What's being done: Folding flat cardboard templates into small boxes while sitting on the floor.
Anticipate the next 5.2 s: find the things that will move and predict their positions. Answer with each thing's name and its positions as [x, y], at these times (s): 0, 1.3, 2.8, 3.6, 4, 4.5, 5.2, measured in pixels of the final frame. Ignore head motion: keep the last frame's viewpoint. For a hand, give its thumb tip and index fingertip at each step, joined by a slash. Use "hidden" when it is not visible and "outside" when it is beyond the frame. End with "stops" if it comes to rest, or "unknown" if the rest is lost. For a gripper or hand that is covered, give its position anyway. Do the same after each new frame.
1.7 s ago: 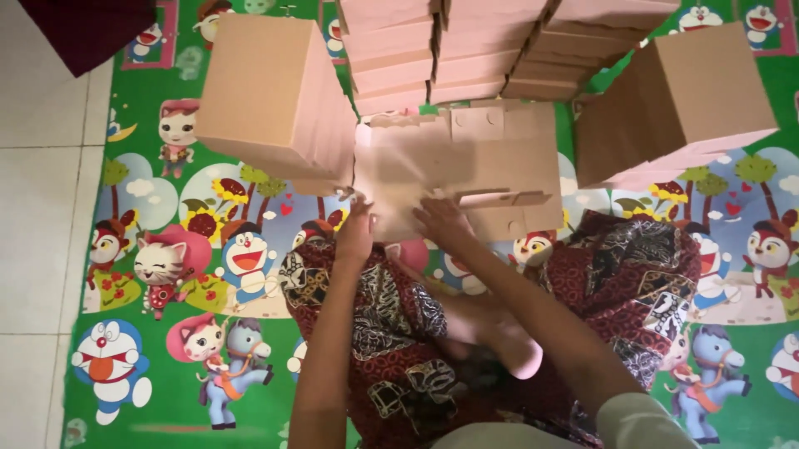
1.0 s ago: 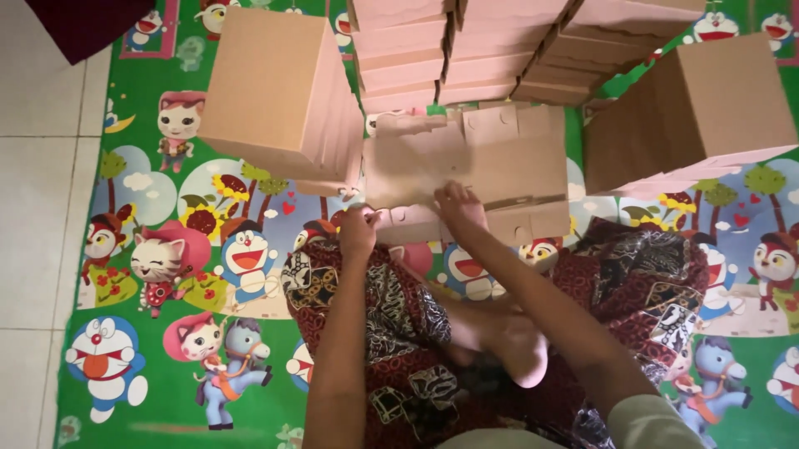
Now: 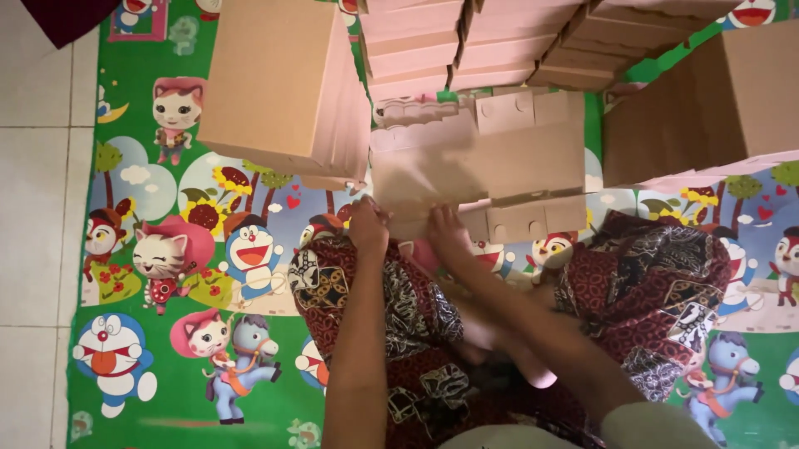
brown cardboard box template: [476, 168] [475, 187] [478, 180] [481, 176] [477, 175] [475, 179] [476, 184]
left hand: [390, 215]/[376, 212] [461, 179]/[459, 160] [503, 195]/[500, 174] [473, 158]/[465, 130] [454, 158]/[458, 130] [457, 179]/[468, 159] [468, 204]/[467, 166]
right hand: [432, 225]/[429, 213] [541, 182]/[539, 158] [552, 199]/[525, 166] [537, 192]/[509, 162] [533, 193]/[505, 161] [528, 199]/[499, 163] [473, 197]/[471, 162]

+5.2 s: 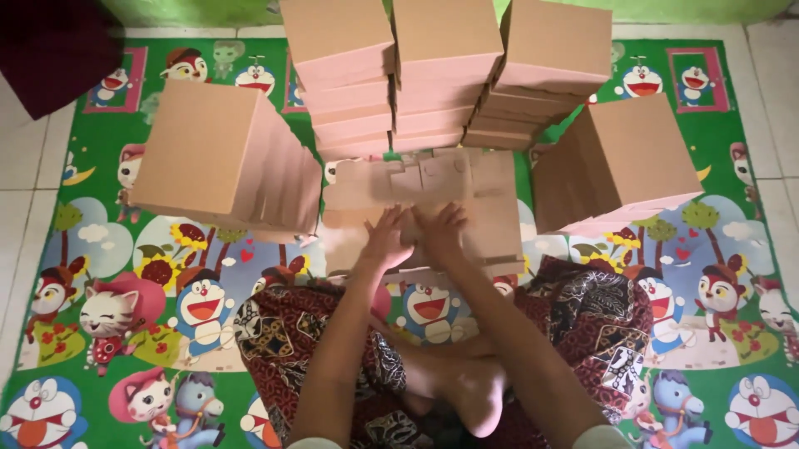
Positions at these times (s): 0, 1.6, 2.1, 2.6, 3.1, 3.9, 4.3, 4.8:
brown cardboard box template: [422, 227] [430, 227] [424, 231] [453, 234] [432, 256] [460, 261] [493, 258] [484, 195]
left hand: [414, 246]/[412, 211] [378, 236]/[350, 208] [515, 272]/[521, 265] [497, 239]/[501, 230] [471, 277]/[463, 263] [502, 281]/[498, 270] [576, 302]/[571, 278] [548, 279]/[555, 277]
right hand: [421, 239]/[418, 206] [438, 271]/[454, 258] [488, 270]/[482, 279] [526, 268]/[525, 269] [485, 265]/[491, 261] [512, 294]/[515, 285] [541, 281]/[567, 265] [538, 309]/[524, 279]

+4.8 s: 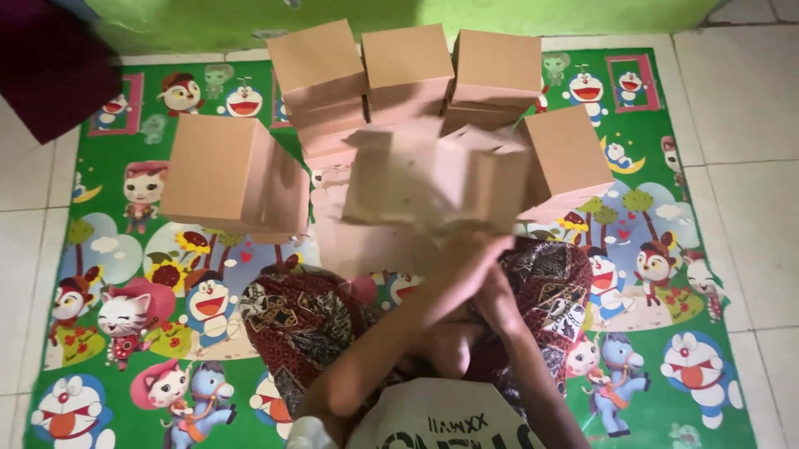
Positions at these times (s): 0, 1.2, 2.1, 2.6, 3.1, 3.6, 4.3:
brown cardboard box template: [433, 185] [388, 251] [413, 237] [418, 235] [415, 232] [415, 232] [406, 235]
left hand: [484, 248]/[490, 246] [465, 267]/[457, 269] [463, 287]/[454, 281] [458, 282]/[451, 269] [453, 279]/[445, 268] [452, 283]/[448, 272] [435, 289]/[437, 286]
right hand: [477, 271]/[468, 249] [453, 228]/[452, 222] [472, 275]/[467, 271] [471, 277]/[469, 271] [458, 278]/[460, 271] [459, 282]/[458, 276] [446, 293]/[453, 287]

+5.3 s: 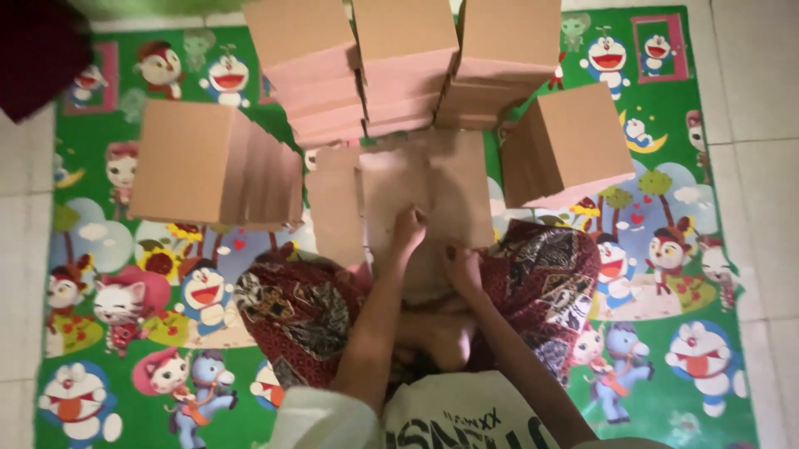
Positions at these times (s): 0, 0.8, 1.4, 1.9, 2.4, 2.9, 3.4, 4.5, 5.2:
brown cardboard box template: [402, 218] [396, 241] [401, 242] [408, 237] [409, 235] [407, 231] [410, 234] [445, 199] [390, 224]
left hand: [420, 216]/[419, 218] [438, 256]/[431, 251] [437, 256]/[432, 248] [429, 261]/[430, 257] [431, 287]/[433, 280] [370, 244]/[360, 231] [373, 257]/[374, 261] [474, 268]/[468, 242] [422, 252]/[427, 250]
right hand: [438, 254]/[447, 248] [438, 254]/[445, 250] [440, 264]/[444, 261] [444, 267]/[450, 260] [440, 291]/[440, 291] [445, 250]/[442, 240] [445, 261]/[446, 254] [462, 257]/[470, 243] [435, 253]/[443, 251]

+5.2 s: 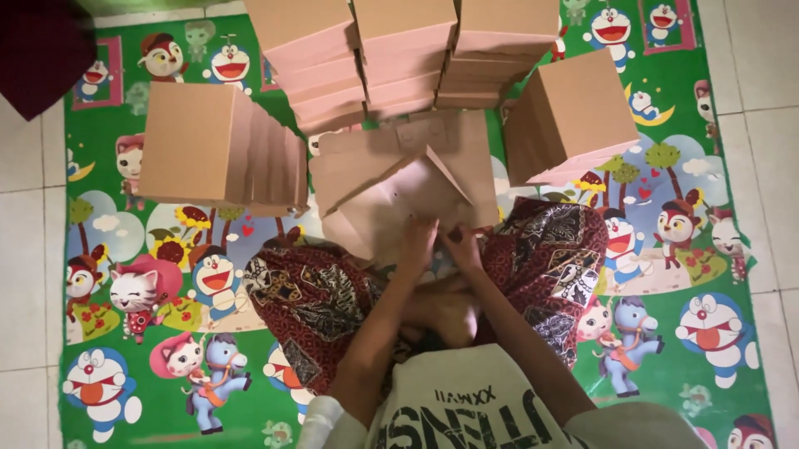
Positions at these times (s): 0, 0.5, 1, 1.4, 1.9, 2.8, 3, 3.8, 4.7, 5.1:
brown cardboard box template: [397, 206] [398, 211] [403, 207] [405, 207] [401, 206] [421, 197] [417, 203] [416, 187] stops
left hand: [429, 232]/[434, 230] [424, 231]/[423, 226] [433, 230]/[440, 217] [440, 231]/[441, 215] [444, 226]/[437, 217] [445, 227]/[443, 234] [442, 224]/[443, 237] [386, 241]/[387, 241] [408, 254]/[411, 249] [416, 251]/[415, 244]
right hand: [442, 234]/[450, 233] [451, 233]/[453, 230] [444, 231]/[449, 228] [443, 232]/[446, 232] [442, 235]/[444, 232] [460, 230]/[464, 227] [465, 236]/[469, 236] [460, 214]/[469, 209] [419, 256]/[424, 253] [422, 257]/[423, 254]

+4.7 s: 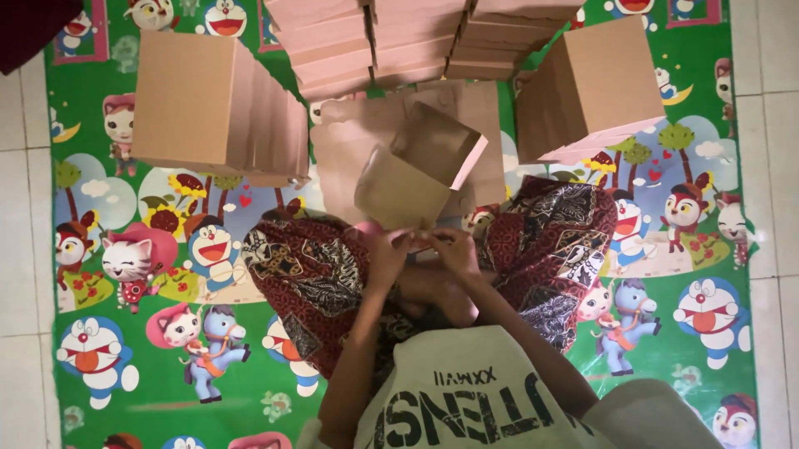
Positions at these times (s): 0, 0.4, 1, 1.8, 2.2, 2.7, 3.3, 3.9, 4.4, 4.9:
brown cardboard box template: [421, 168] [421, 171] [409, 169] [406, 168] [406, 175] [437, 179] [427, 189] [428, 196] [421, 192] [419, 197]
left hand: [413, 236]/[416, 230] [421, 233]/[420, 226] [424, 227]/[423, 225] [411, 222]/[406, 227] [410, 194]/[412, 195] [462, 203]/[458, 190] [439, 186]/[441, 174] [434, 187]/[428, 181] [438, 192]/[433, 186] [442, 195]/[436, 188]
right hand: [424, 238]/[429, 234] [427, 239]/[428, 236] [432, 225]/[430, 224] [421, 248]/[419, 241] [420, 260]/[438, 219] [462, 214]/[481, 177] [468, 185]/[473, 175] [457, 192]/[460, 185] stops

